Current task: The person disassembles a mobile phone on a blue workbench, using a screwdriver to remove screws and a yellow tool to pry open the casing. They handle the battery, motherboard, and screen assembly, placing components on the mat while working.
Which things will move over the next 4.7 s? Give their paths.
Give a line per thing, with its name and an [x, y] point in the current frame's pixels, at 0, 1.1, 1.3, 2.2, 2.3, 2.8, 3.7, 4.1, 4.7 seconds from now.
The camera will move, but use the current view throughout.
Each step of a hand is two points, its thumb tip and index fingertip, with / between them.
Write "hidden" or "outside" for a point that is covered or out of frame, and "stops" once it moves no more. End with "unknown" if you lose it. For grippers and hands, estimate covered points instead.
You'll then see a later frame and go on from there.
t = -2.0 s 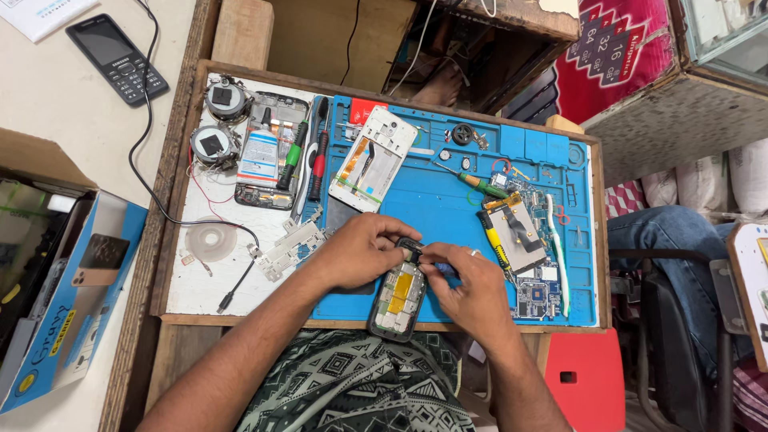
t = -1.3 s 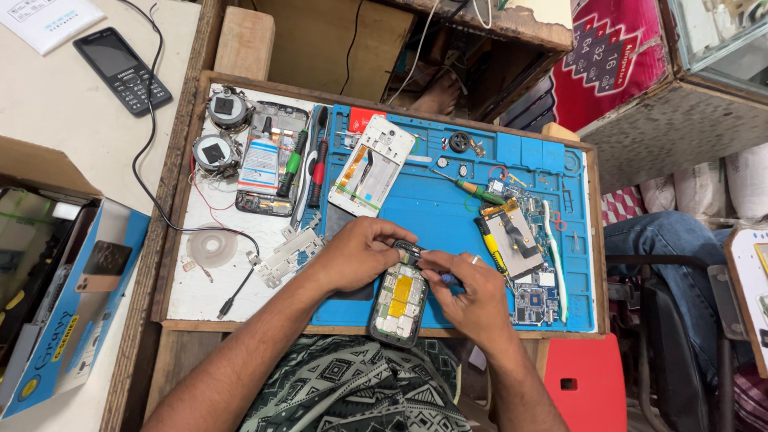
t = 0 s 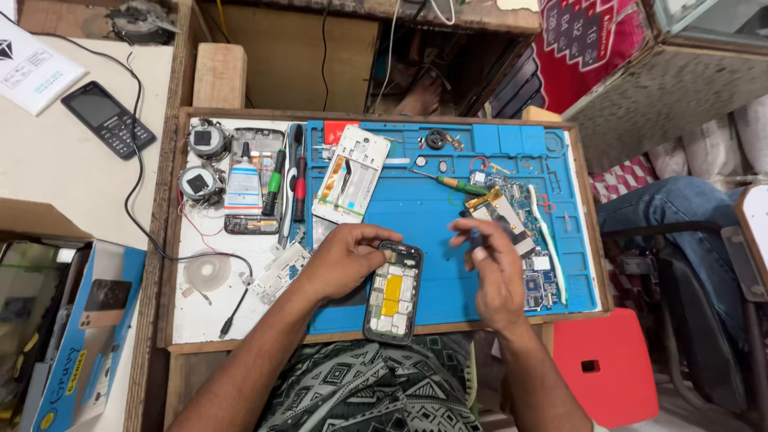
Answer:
opened black smartphone: [394, 293] [392, 292] [392, 294] [392, 295] [392, 294] [387, 300] [381, 247] [378, 252] [382, 272]
blue-handled screwdriver: [475, 240] [462, 241] [461, 242] [462, 243] [476, 243] [417, 281] [420, 256] [436, 257] [469, 251]
left hand: [388, 254]/[401, 240] [389, 259]/[405, 244] [390, 259]/[406, 244] [390, 260]/[405, 244] [390, 260]/[405, 244] [387, 262]/[402, 244] [379, 235]/[391, 226] [372, 245]/[377, 225] [373, 254]/[375, 237]
right hand: [469, 244]/[462, 215] [454, 249]/[487, 230] [452, 249]/[485, 229] [454, 252]/[488, 233] [469, 251]/[498, 230] [413, 284]/[410, 271] [413, 254]/[423, 253] [428, 256]/[433, 253] [456, 247]/[452, 250]

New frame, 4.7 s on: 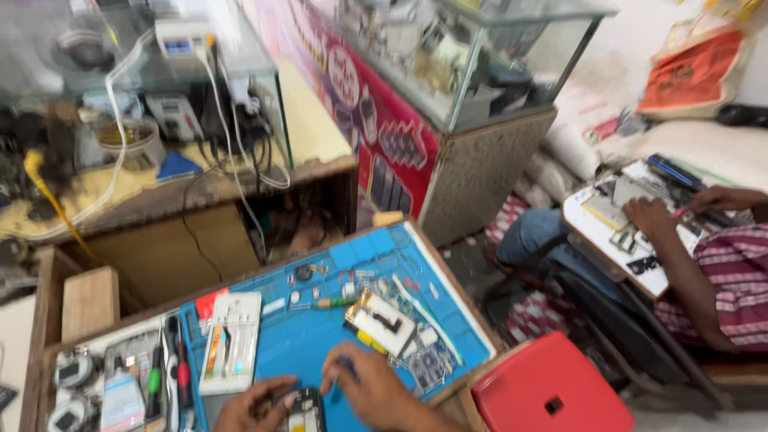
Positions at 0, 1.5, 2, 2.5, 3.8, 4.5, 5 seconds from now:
opened black smartphone: [305, 416] [308, 394] [301, 402] [293, 410] [280, 410] stops
blue-handled screwdriver: [346, 365] [414, 324] [347, 383] [333, 391] [374, 363] [417, 334] [335, 389]
left hand: [287, 402]/[287, 382] [303, 390]/[318, 373] [305, 388]/[320, 371] [283, 398]/[298, 376] [266, 393]/[281, 377] [259, 401]/[273, 385] [267, 396]/[283, 382]
right hand: [331, 367]/[332, 371] [407, 307]/[401, 310] [327, 391]/[333, 384] [331, 401]/[330, 405] [370, 327]/[365, 330] [395, 319]/[385, 309] [326, 383]/[325, 380]

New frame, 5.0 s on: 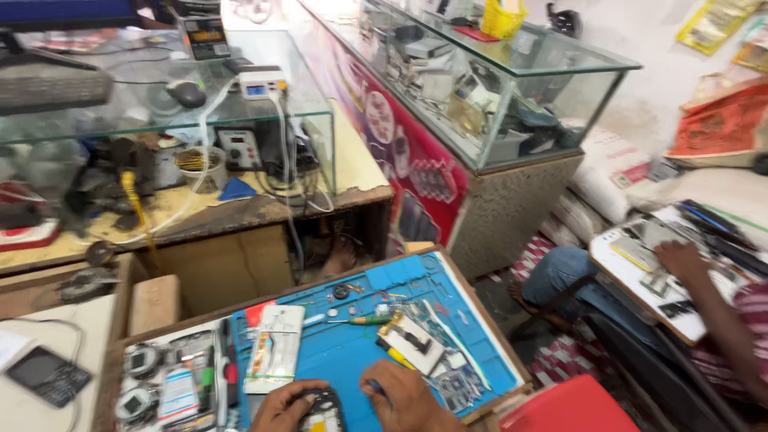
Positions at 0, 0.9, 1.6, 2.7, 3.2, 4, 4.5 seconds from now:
opened black smartphone: [322, 416] [319, 414] [319, 418] [308, 406] outside outside [317, 428]
blue-handled screwdriver: [376, 388] [389, 360] [384, 358] [371, 389] [442, 357] [424, 358] [419, 348]
left hand: [307, 398]/[322, 387] [305, 398]/[319, 387] [308, 399]/[322, 390] [320, 405]/[330, 391] [334, 409]/[344, 398] [321, 403]/[333, 391] [318, 402]/[330, 388]
right hand: [368, 381]/[367, 379] [376, 359]/[378, 353] [371, 361]/[372, 357] [363, 394]/[357, 407] [447, 324]/[421, 304] [426, 325]/[418, 329] [421, 325]/[411, 330]

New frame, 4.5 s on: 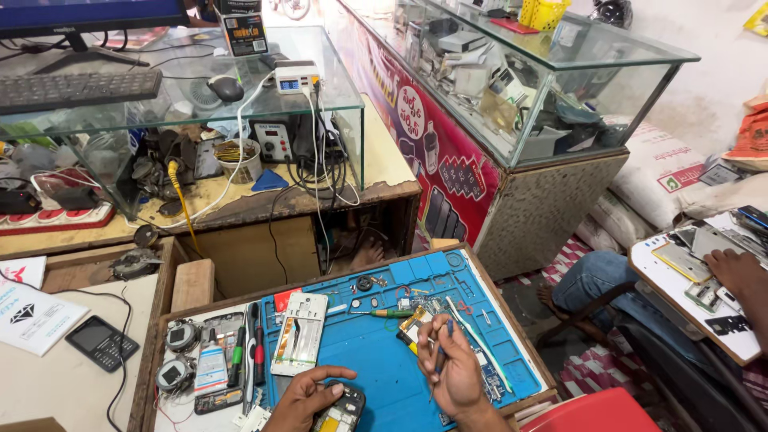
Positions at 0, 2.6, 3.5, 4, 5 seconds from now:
opened black smartphone: [338, 413] hidden [340, 398] [345, 402] [333, 392]
blue-handled screwdriver: [443, 346] [404, 380] [420, 364] [461, 333] [451, 336]
left hand: [341, 388]/[352, 376] [353, 367]/[359, 361] [333, 380]/[339, 368] [338, 384]/[345, 374] [329, 372]/[334, 367]
right hand: [446, 322]/[436, 327] [383, 375]/[389, 369] [397, 359]/[401, 351] [450, 323]/[444, 326] [463, 318]/[453, 319]

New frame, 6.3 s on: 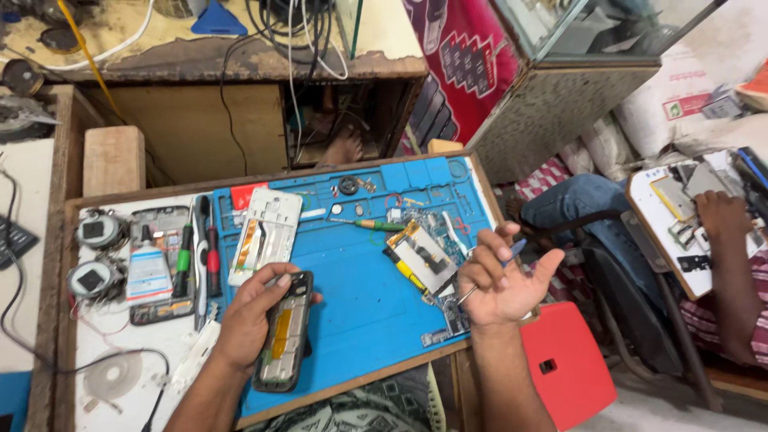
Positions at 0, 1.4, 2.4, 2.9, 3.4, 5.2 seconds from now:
opened black smartphone: [283, 332] [283, 333] [264, 313] [257, 306] [266, 311] hidden
blue-handled screwdriver: [504, 257] [453, 270] [423, 267] [488, 242] [492, 241] hidden
phone screen assembly with flex cable: [422, 256] [420, 247] [403, 257] [418, 259] [418, 259] [387, 262]
right hand: [567, 252]/[512, 230] [423, 271]/[446, 238] [411, 276]/[417, 260] [468, 243]/[484, 230] [481, 236]/[488, 234] [388, 279]/[401, 261]

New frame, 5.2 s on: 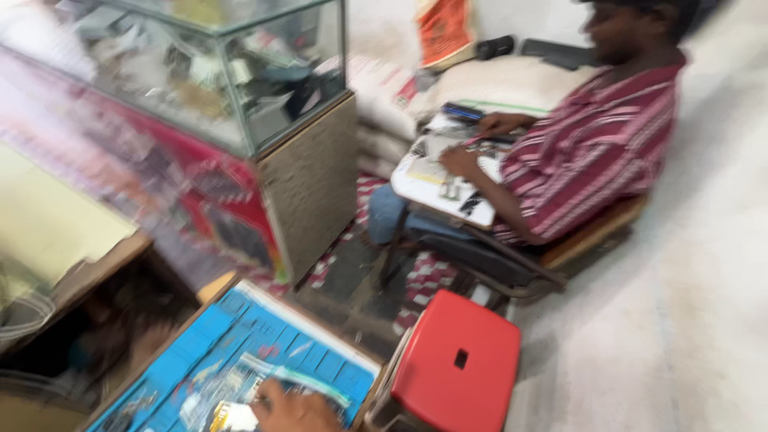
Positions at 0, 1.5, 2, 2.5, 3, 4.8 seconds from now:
blue-handled screwdriver: hidden [339, 303] [354, 295] [340, 324] [351, 301] [339, 304]
phone screen assembly with flex cable: [236, 418] [306, 330] [354, 297] [307, 352] [329, 329] [308, 330]
right hand: [257, 425]/[264, 392] [323, 301]/[324, 306] [357, 291]/[341, 296] [318, 315]/[315, 320] [334, 297]/[328, 304] [328, 313]/[318, 295]

